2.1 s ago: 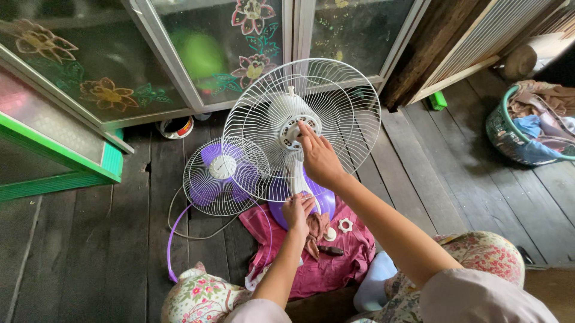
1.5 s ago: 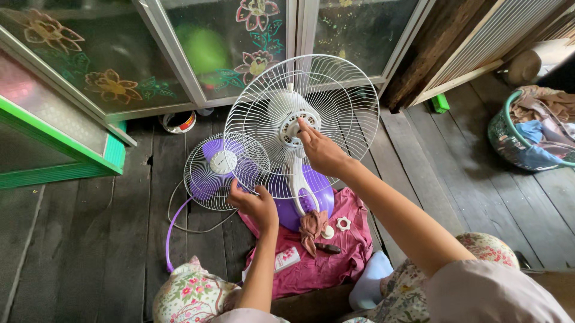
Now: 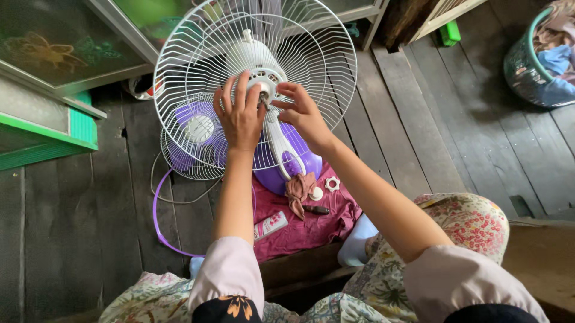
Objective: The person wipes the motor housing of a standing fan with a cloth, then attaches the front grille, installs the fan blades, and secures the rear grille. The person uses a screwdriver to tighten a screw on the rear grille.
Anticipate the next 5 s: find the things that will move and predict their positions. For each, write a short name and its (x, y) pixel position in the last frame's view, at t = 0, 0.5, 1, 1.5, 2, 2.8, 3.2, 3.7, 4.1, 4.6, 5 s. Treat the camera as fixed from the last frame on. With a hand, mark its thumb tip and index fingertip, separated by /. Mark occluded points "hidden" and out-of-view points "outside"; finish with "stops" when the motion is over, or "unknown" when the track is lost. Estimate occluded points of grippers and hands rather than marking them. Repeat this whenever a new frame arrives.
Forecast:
white wire rear grille: (256, 83) (260, 82) (266, 81) (268, 85) (269, 86) stops
white plastic lock nut: (332, 184) (333, 181) (332, 195) (338, 185) (328, 120) (273, 98) (274, 100) (269, 99) (266, 99) (262, 99) (261, 98)
left hand: (262, 102)/(258, 87) (268, 105)/(265, 90) (272, 104)/(267, 88) (272, 108)/(268, 92) (271, 104)/(265, 86) (263, 95)/(261, 74) (215, 119)/(196, 104) (202, 144)/(193, 128) stops
right hand: (285, 115)/(281, 88) (332, 180)/(332, 168) (336, 201)/(330, 190) (342, 182)/(345, 174) (332, 128)/(338, 110) (279, 111)/(270, 86) (276, 111)/(268, 86) (267, 109)/(274, 84) (268, 108)/(269, 86) (261, 106)/(261, 85) (261, 104)/(265, 83)

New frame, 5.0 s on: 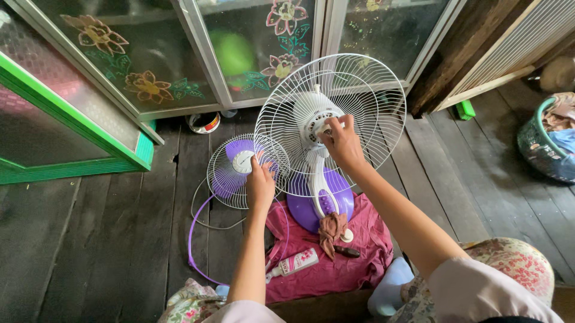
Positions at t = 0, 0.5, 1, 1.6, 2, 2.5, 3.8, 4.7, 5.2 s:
right hand: (320, 136)/(326, 121) (321, 141)/(328, 122) (331, 144)/(334, 126) (343, 145)/(332, 121) (346, 145)/(339, 128) (346, 152)/(337, 136) (346, 146)/(332, 123) (329, 141)/(319, 120) (330, 136)/(315, 123)

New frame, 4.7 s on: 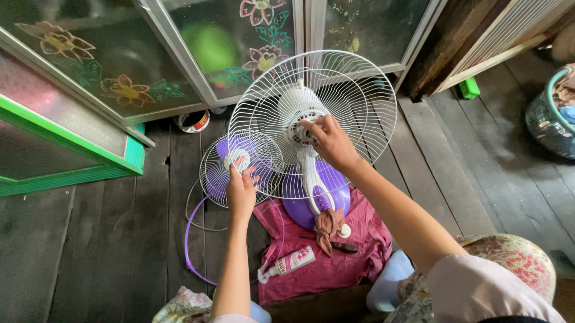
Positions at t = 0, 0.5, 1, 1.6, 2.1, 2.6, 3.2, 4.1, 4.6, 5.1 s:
front grille with white cap: (239, 167) (239, 167) (239, 167) (239, 167) (239, 167) (239, 167) (239, 167) (239, 167) (237, 166) (224, 172)
thin purple rim ring: (186, 239) (186, 239) (186, 239) (186, 239) (186, 239) (186, 239) (186, 239) (186, 239) (182, 250) (193, 255)
left hand: (247, 172)/(241, 158) (244, 172)/(246, 162) (242, 174)/(246, 164) (244, 175)/(246, 165) (244, 174)/(246, 165) (251, 178)/(253, 175) (242, 218)/(244, 215) (234, 212)/(233, 192) (221, 218)/(222, 211) (209, 226)/(210, 226)
right hand: (314, 144)/(301, 123) (315, 139)/(298, 126) (312, 141)/(300, 127) (309, 140)/(301, 126) (310, 142)/(301, 126) (321, 153)/(311, 126) (295, 222)/(290, 213) (284, 211)/(287, 203) (282, 193)/(282, 192) (269, 185)/(267, 179)

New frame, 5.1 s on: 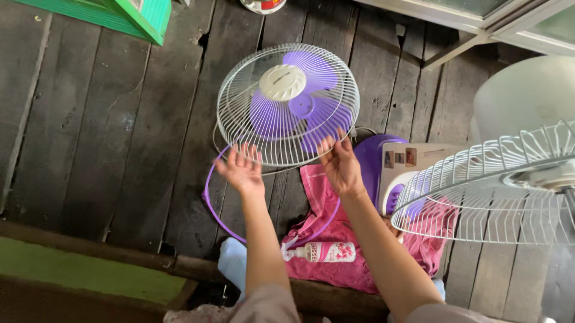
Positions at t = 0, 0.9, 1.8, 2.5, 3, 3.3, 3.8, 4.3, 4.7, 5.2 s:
front grille with white cap: (287, 100) (249, 162) (243, 153) (254, 232) stops
purple fan blade: (302, 105) (305, 116) (361, 231) outside outside outside outside outside outside outside
left hand: (236, 156)/(236, 154) (218, 226)/(234, 229) (237, 210)/(244, 206) (310, 269)/(330, 244) outside outside outside outside outside outside
right hand: (339, 142)/(339, 129) (338, 141)/(342, 139) (388, 268)/(379, 252) outside outside outside outside outside outside outside

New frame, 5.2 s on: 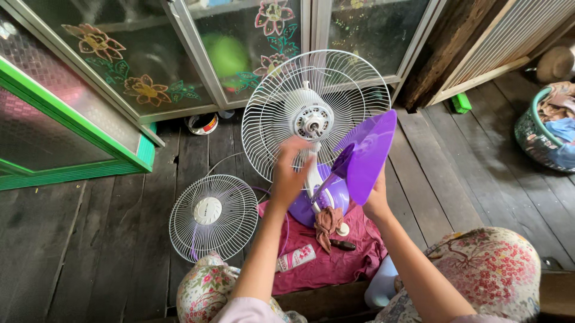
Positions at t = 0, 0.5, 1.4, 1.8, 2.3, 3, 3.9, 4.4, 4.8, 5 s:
white wire rear grille: (315, 118) (319, 121) (337, 130) (352, 137) (370, 130) (376, 131) (378, 133) (394, 146) (406, 154) (407, 153)
purple fan blade: (353, 161) (371, 154) (366, 163) (370, 159) (376, 157) (377, 152) (371, 154) (382, 154) (388, 158) (387, 155)
left hand: (313, 159)/(310, 150) (256, 128)/(245, 111) (271, 148)/(272, 129) (291, 164)/(291, 142) (310, 174)/(311, 145) (314, 177)/(315, 147) (315, 180)/(319, 150) (333, 190)/(336, 164) (361, 209)/(360, 174) (362, 210)/(362, 173)
right hand: (356, 180)/(370, 154) (375, 167)/(371, 151) (371, 179)/(375, 163) (374, 179)/(373, 160) (393, 174)/(382, 159) (382, 179)/(390, 154) (380, 173)/(388, 152) (396, 158)/(382, 159) (409, 154)/(389, 158) (412, 155)/(387, 154)

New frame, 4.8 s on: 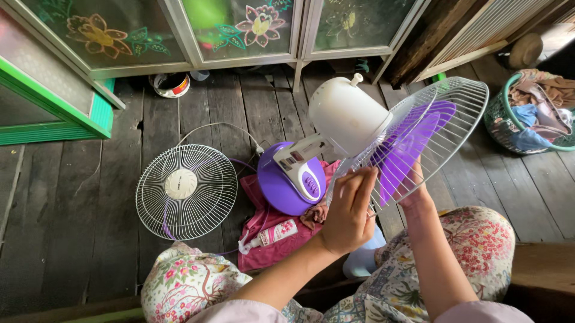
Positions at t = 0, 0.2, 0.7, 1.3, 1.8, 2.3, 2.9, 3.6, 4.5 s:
white wire rear grille: (411, 144) (412, 142) (418, 143) (372, 113) (328, 106) (320, 89) (312, 89) (314, 102) (316, 99)
fan body with purple base: (307, 148) (305, 147) (308, 144) (309, 169) (301, 161) (298, 154) (296, 154) (307, 157) (299, 161)
purple fan blade: (400, 151) (399, 147) (403, 141) (359, 131) (326, 120) (319, 104) (317, 109) stops
left hand: (366, 206)/(374, 169) (367, 207)/(376, 169) (360, 199)/(374, 164) (294, 139)/(313, 113) (246, 126)/(257, 92) (241, 114)/(236, 81) (234, 119)/(231, 104) (237, 107)/(233, 98) (246, 189)/(246, 184)
right hand: (410, 143)/(388, 145) (414, 144)/(386, 140) (405, 146)/(385, 141) (369, 132)/(365, 124) (332, 133)/(340, 111) (327, 131)/(334, 112) (370, 121)/(374, 116) (382, 143)/(381, 142) (347, 178)/(352, 165)

